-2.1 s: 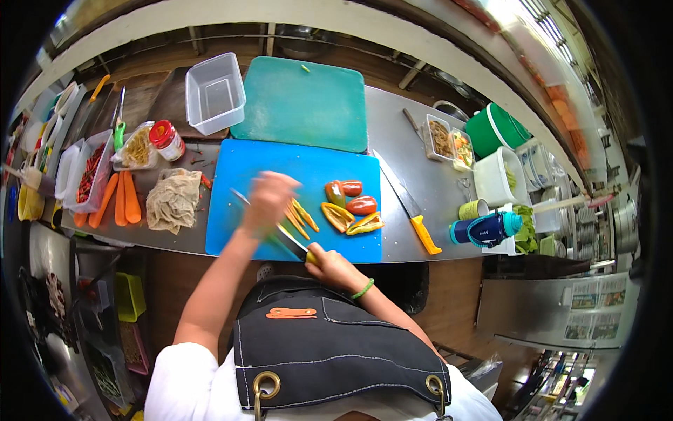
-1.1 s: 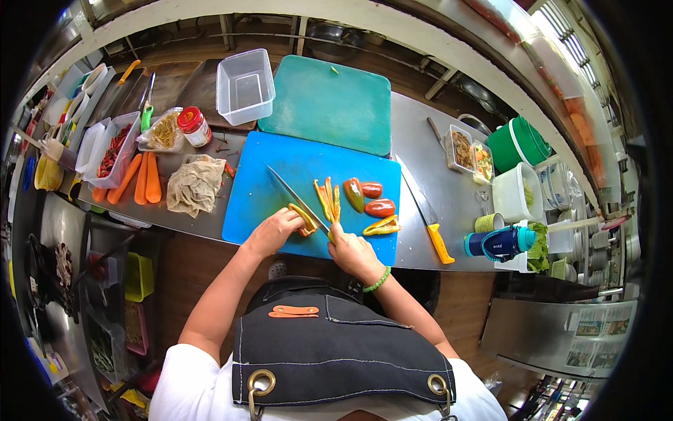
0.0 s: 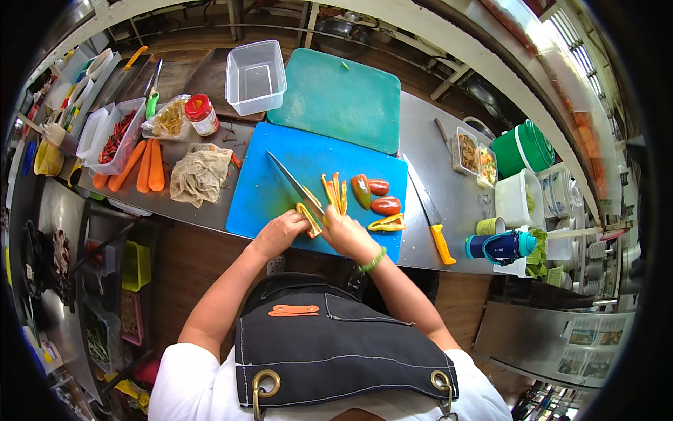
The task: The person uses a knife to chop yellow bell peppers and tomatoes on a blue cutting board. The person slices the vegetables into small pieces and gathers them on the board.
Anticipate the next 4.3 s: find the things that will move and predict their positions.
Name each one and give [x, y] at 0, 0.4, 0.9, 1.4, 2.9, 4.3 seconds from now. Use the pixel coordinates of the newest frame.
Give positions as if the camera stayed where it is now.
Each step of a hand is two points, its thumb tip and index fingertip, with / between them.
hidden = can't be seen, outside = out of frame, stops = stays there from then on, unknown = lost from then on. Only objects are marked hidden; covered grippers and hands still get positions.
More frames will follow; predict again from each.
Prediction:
chef's knife with yellow handle: [302, 191] [298, 186] [317, 192] [309, 194] [301, 188] [315, 205]
left hand: [302, 231]/[307, 229] [300, 232]/[304, 230] [283, 219]/[291, 212] [296, 218]/[301, 211] [301, 222]/[301, 216] [334, 208]/[334, 201]
right hand: [325, 227]/[333, 220] [317, 218]/[325, 209] [333, 229]/[341, 221] [328, 235]/[337, 228] [322, 222]/[329, 213] [327, 238]/[334, 229]

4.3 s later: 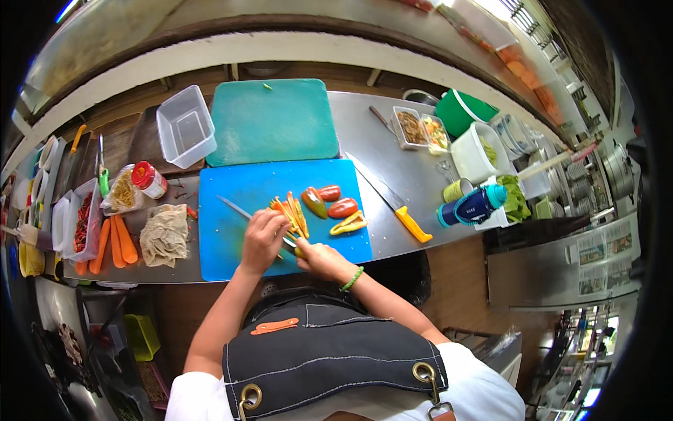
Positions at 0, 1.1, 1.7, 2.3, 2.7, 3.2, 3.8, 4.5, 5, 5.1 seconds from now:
chef's knife with yellow handle: [276, 232] [278, 236] [261, 227] [261, 234] [269, 237] [257, 223] [255, 231] [260, 238] [262, 240] [282, 250]
yellow bell pepper piece: [348, 223] [278, 249] [276, 249] [277, 250] [276, 249] [269, 254] stops
left hand: [291, 229]/[289, 224] [267, 254]/[273, 247] [267, 257]/[273, 249] [268, 258]/[274, 249] [268, 258]/[274, 249] [266, 260]/[269, 251] [267, 256]/[269, 248] stops
right hand: [297, 259]/[301, 248] [314, 264]/[318, 255] [295, 248]/[299, 239] [295, 257]/[299, 248] [305, 262]/[309, 252] [286, 246]/[291, 235] [288, 254]/[293, 243] [293, 263]/[296, 251] [299, 265]/[302, 253] [321, 276]/[324, 265]

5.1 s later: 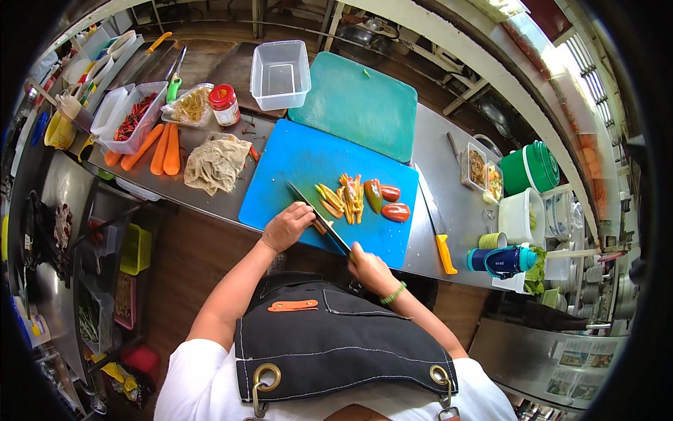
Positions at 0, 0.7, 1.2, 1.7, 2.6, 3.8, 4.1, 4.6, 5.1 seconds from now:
chef's knife with yellow handle: [324, 224] [336, 239] [337, 245] [328, 232] [366, 279] [358, 227] [344, 230] [343, 226] [345, 220]
left hand: [310, 222]/[313, 216] [306, 218]/[307, 213] [304, 220]/[305, 214] [304, 220]/[306, 214] [308, 219]/[309, 214] [323, 220]/[323, 206] [319, 223]/[319, 213] [313, 210]/[315, 202] [305, 212]/[307, 204]
right hand: [350, 263]/[356, 254] [362, 275]/[369, 267] [360, 279]/[366, 274] [358, 270]/[362, 265] [390, 315]/[397, 308] [370, 267]/[379, 258] [361, 268]/[369, 259] [357, 262]/[366, 254] [357, 260]/[364, 246]

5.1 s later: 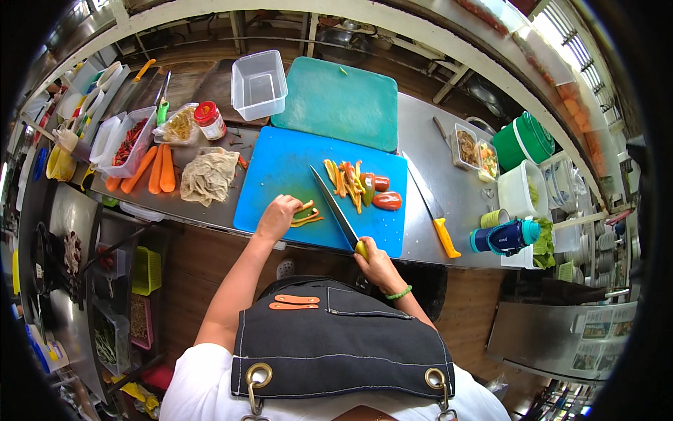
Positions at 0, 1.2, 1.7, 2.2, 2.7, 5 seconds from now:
chef's knife with yellow handle: [340, 216] [308, 186] [306, 191] [306, 186] [304, 187] [294, 195]
left hand: [299, 213]/[301, 205] [314, 222]/[311, 215] [314, 223]/[313, 217] [314, 223]/[312, 216] [312, 225]/[308, 215] [306, 233]/[303, 227]
right hand: [356, 254]/[361, 239] [328, 218]/[333, 211] [323, 226]/[330, 217] [323, 217]/[331, 209] [323, 222]/[330, 213] [316, 229]/[323, 218]

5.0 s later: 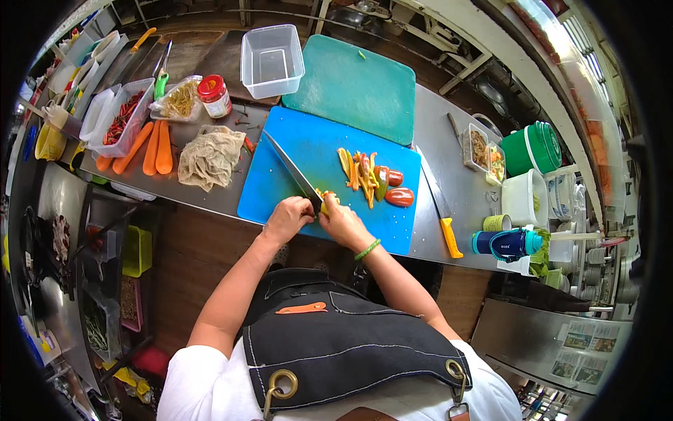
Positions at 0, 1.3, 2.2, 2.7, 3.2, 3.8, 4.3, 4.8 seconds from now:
chef's knife with yellow handle: [301, 180] [303, 179] [298, 175] [297, 174] [295, 173] [297, 201] [343, 191] [335, 185]
bunch of yellow pepper strips: hidden hidden hidden hidden hidden [347, 166] [318, 196] [310, 200]
pile of diced pepper: [327, 197] [327, 197] [327, 197] [327, 197] [327, 197] [327, 197] [337, 191] [345, 187]
left hand: [312, 220]/[309, 214] [314, 211]/[311, 206] [308, 212]/[307, 206] [304, 211]/[303, 208] [303, 214]/[303, 210] [339, 160]/[344, 155] [305, 198]/[306, 186] [301, 196]/[308, 186]
right hand: [323, 216]/[331, 206] [322, 218]/[329, 208] [316, 211]/[324, 201] [316, 212]/[325, 204] [314, 207]/[323, 199] [314, 243]/[319, 223] [346, 231]/[355, 217] [339, 226]/[349, 209]

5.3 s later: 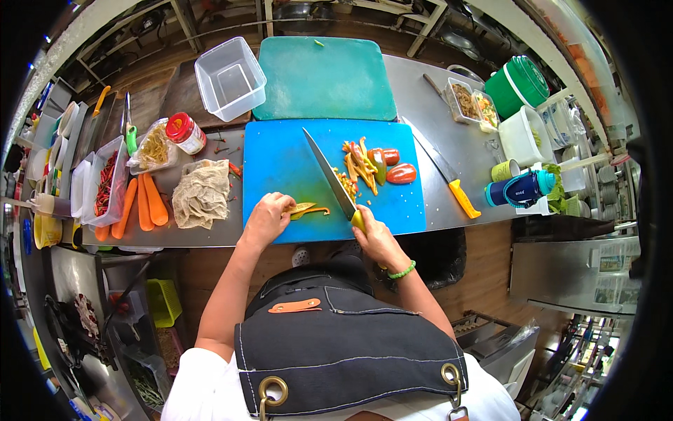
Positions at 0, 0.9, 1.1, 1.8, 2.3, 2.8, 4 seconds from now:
chef's knife with yellow handle: [336, 186] [326, 185] [316, 176] [310, 176] [307, 173] [303, 177] [336, 202]
bunch of yellow pepper strips: [305, 209] [323, 208] [322, 209] [320, 211] [319, 213] [317, 214] [313, 218]
left hand: [286, 208]/[290, 203] [318, 212]/[315, 208] [320, 213]/[317, 208] [321, 216]/[320, 208] [316, 217]/[314, 210] [314, 218]/[311, 211] [298, 153]/[304, 157]
right hand: [353, 228]/[359, 205] [344, 227]/[351, 214] [334, 215]/[342, 204] [331, 220]/[338, 209] [329, 213]/[336, 203] [327, 215]/[332, 206] [352, 238]/[349, 225]

